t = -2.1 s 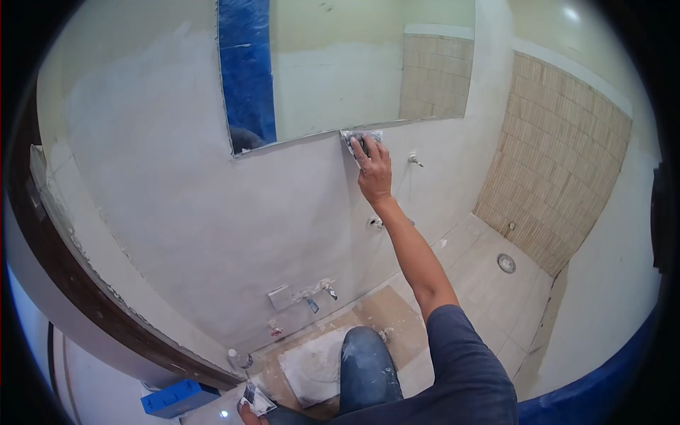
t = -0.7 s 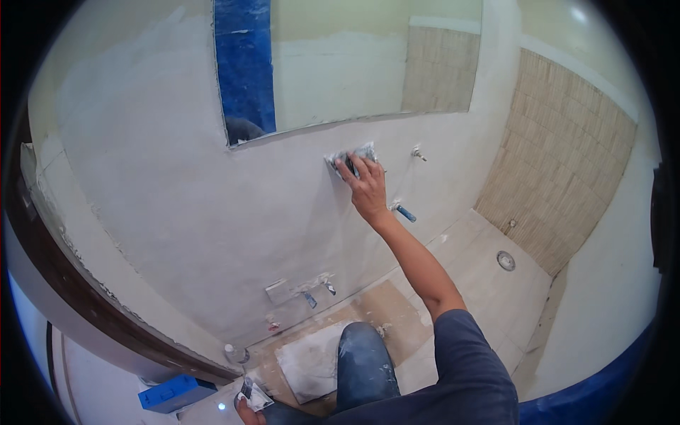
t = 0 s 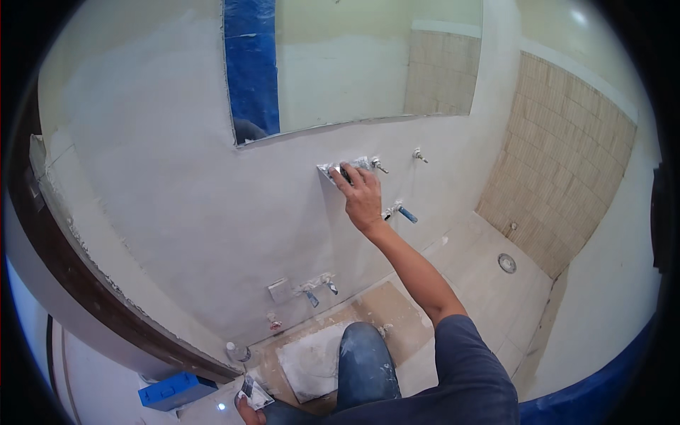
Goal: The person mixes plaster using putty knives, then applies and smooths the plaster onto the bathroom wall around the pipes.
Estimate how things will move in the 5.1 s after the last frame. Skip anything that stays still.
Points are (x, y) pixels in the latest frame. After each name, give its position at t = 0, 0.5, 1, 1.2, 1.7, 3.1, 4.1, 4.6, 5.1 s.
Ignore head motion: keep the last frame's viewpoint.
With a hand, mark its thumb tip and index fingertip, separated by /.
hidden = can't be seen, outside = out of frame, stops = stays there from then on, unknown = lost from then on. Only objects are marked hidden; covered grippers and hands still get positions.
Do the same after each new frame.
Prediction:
wide metal putty knife: (342, 171) (326, 188) (374, 172) (368, 163) (379, 156) (295, 361) (373, 201) (373, 171) (366, 189)
metal putty knife with plaster lump: (255, 393) (257, 391) (256, 393) (256, 393) (256, 392) (281, 362) (257, 392) stops
left hand: (243, 392)/(244, 385) (244, 391)/(246, 384) (243, 392)/(244, 385) (243, 391)/(245, 384) (243, 390)/(245, 384) (264, 348)/(269, 340) (244, 390)/(245, 383) stops
right hand: (354, 183)/(337, 164) (341, 191)/(331, 173) (376, 164)/(371, 167) (360, 165)/(369, 162) (371, 163)/(379, 154) (330, 355)/(301, 372) (374, 206)/(372, 201) (376, 183)/(380, 168) (369, 203)/(368, 182)

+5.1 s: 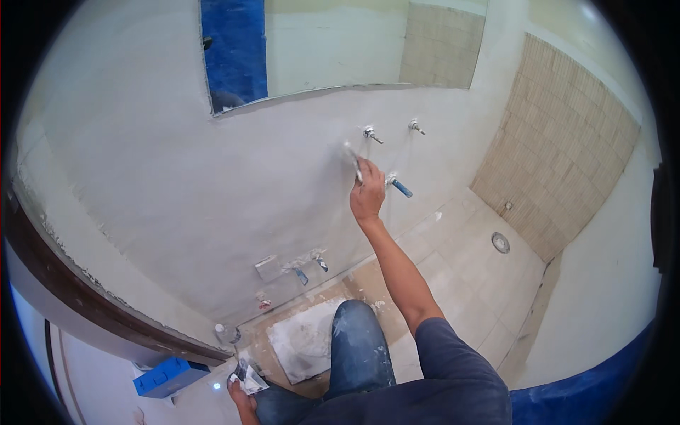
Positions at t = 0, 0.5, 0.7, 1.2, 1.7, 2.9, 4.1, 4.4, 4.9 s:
wide metal putty knife: (354, 161) (346, 137) (319, 156) (359, 150) (366, 152) (360, 167) (305, 150) (364, 132) (353, 131)
right hand: (357, 176)/(357, 154) (341, 152)/(352, 135) (329, 169)/(331, 147) (361, 164)/(360, 140) (374, 164)/(364, 146) (365, 176)/(369, 157) (315, 158)/(323, 138) (356, 145)/(367, 130) (344, 145)/(355, 127)

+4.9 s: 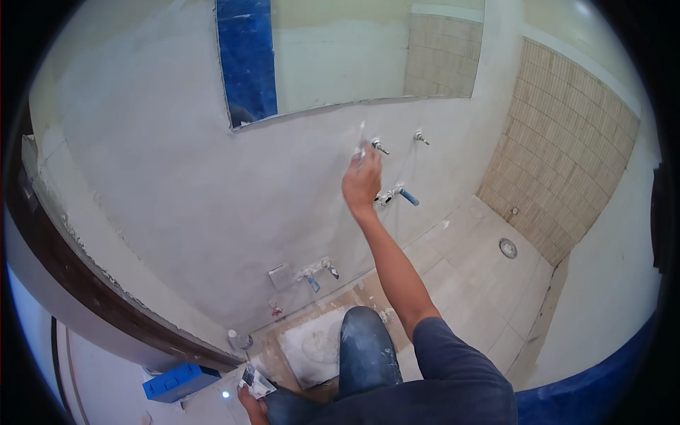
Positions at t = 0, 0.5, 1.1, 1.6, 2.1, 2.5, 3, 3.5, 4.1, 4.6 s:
wide metal putty knife: (360, 143) (323, 161) (295, 168) (368, 151) (328, 195) (344, 159) (337, 143) (367, 158) (315, 150) (352, 170)
right hand: (353, 157)/(362, 140) (328, 170)/(333, 149) (313, 173)/(318, 148) (365, 156)/(370, 143) (330, 196)/(335, 181) (339, 156)/(349, 154) (336, 158)/(332, 137) (356, 166)/(363, 160) (323, 160)/(309, 141) (345, 176)/(349, 157)

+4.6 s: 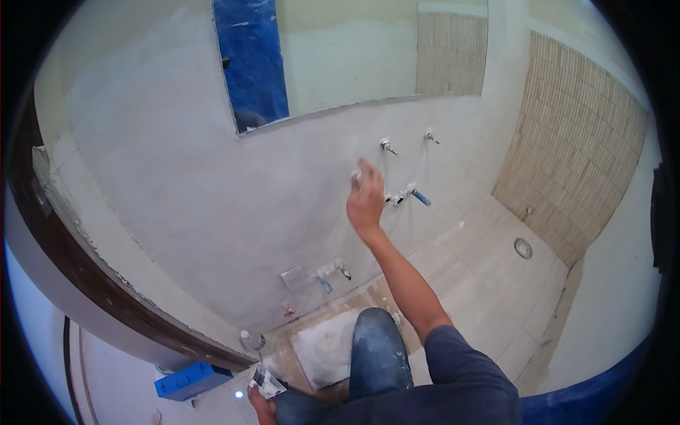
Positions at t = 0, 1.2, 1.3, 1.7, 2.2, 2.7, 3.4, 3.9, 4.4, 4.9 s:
wide metal putty knife: (359, 171) (372, 162) (372, 149) (285, 190) (312, 135) (294, 143) (368, 135) (265, 186) (338, 148) (379, 123)
right hand: (352, 177)/(355, 158) (359, 170)/(371, 156) (359, 156)/(373, 147) (309, 192)/(299, 168) (320, 143)/(301, 129) (307, 152)/(283, 140) (359, 151)/(364, 130) (285, 193)/(272, 166) (345, 162)/(329, 145) (370, 132)/(380, 125)

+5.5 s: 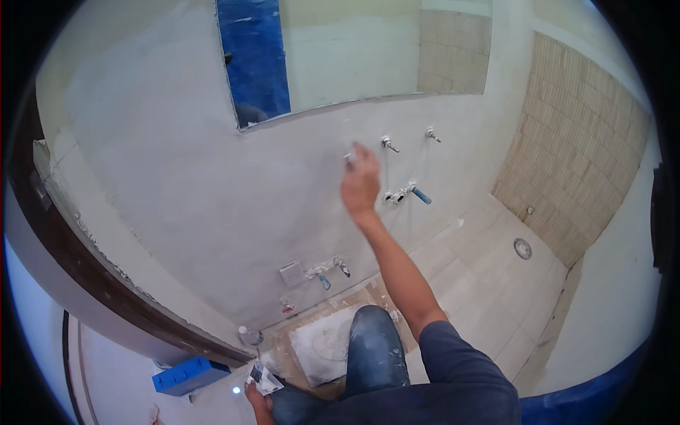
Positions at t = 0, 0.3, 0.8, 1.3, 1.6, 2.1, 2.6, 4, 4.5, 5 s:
wide metal putty knife: (350, 156) (336, 148) (379, 125) (326, 173) (372, 142) (380, 162) (367, 162) (365, 192) (410, 158) (327, 221)
metal putty knife with plaster lump: (263, 379) (266, 378) (266, 378) (263, 379) (264, 379) (264, 378) (263, 378) (265, 378) (266, 376) (277, 364)
left hand: (252, 378)/(252, 371) (253, 377)/(254, 371) (254, 377)/(253, 370) (252, 378)/(252, 371) (252, 378)/(252, 371) (252, 377)/(252, 371) (253, 377)/(252, 371) (253, 377)/(252, 371) (254, 377)/(254, 370) (265, 361)/(267, 354)
right hand: (337, 168)/(340, 147) (335, 162)/(344, 140) (370, 131)/(379, 124) (333, 178)/(335, 156) (365, 156)/(375, 138) (372, 168)/(381, 150) (361, 170)/(370, 150) (379, 199)/(367, 179) (403, 163)/(409, 153) (330, 231)/(331, 214)

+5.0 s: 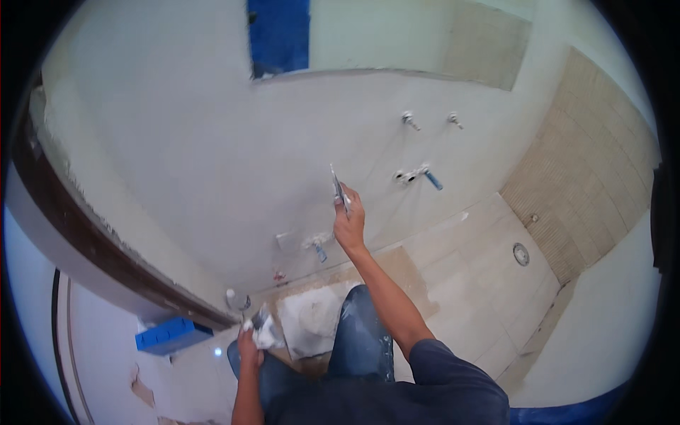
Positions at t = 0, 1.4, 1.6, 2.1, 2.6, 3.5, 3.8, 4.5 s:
wide metal putty knife: (339, 188) (296, 336) (289, 342) (290, 340) (311, 303) (293, 326) (297, 331) (317, 160)
metal putty knife with plaster lump: (262, 329) (278, 318) (269, 316) (274, 323) (287, 334) (276, 336) (278, 337) (255, 341)
left hand: (251, 325)/(254, 318) (272, 302)/(270, 302) (257, 296)/(254, 294) (262, 327)/(265, 320) (264, 325)/(268, 314) (265, 321)/(272, 314) (262, 322)/(269, 317) (246, 341)/(248, 336)
right hand: (340, 199)/(344, 181) (288, 328)/(283, 322) (289, 331)/(281, 324) (300, 338)/(285, 328) (318, 280)/(298, 289) (313, 329)/(289, 335) (328, 326)/(299, 333) (329, 166)/(321, 149)

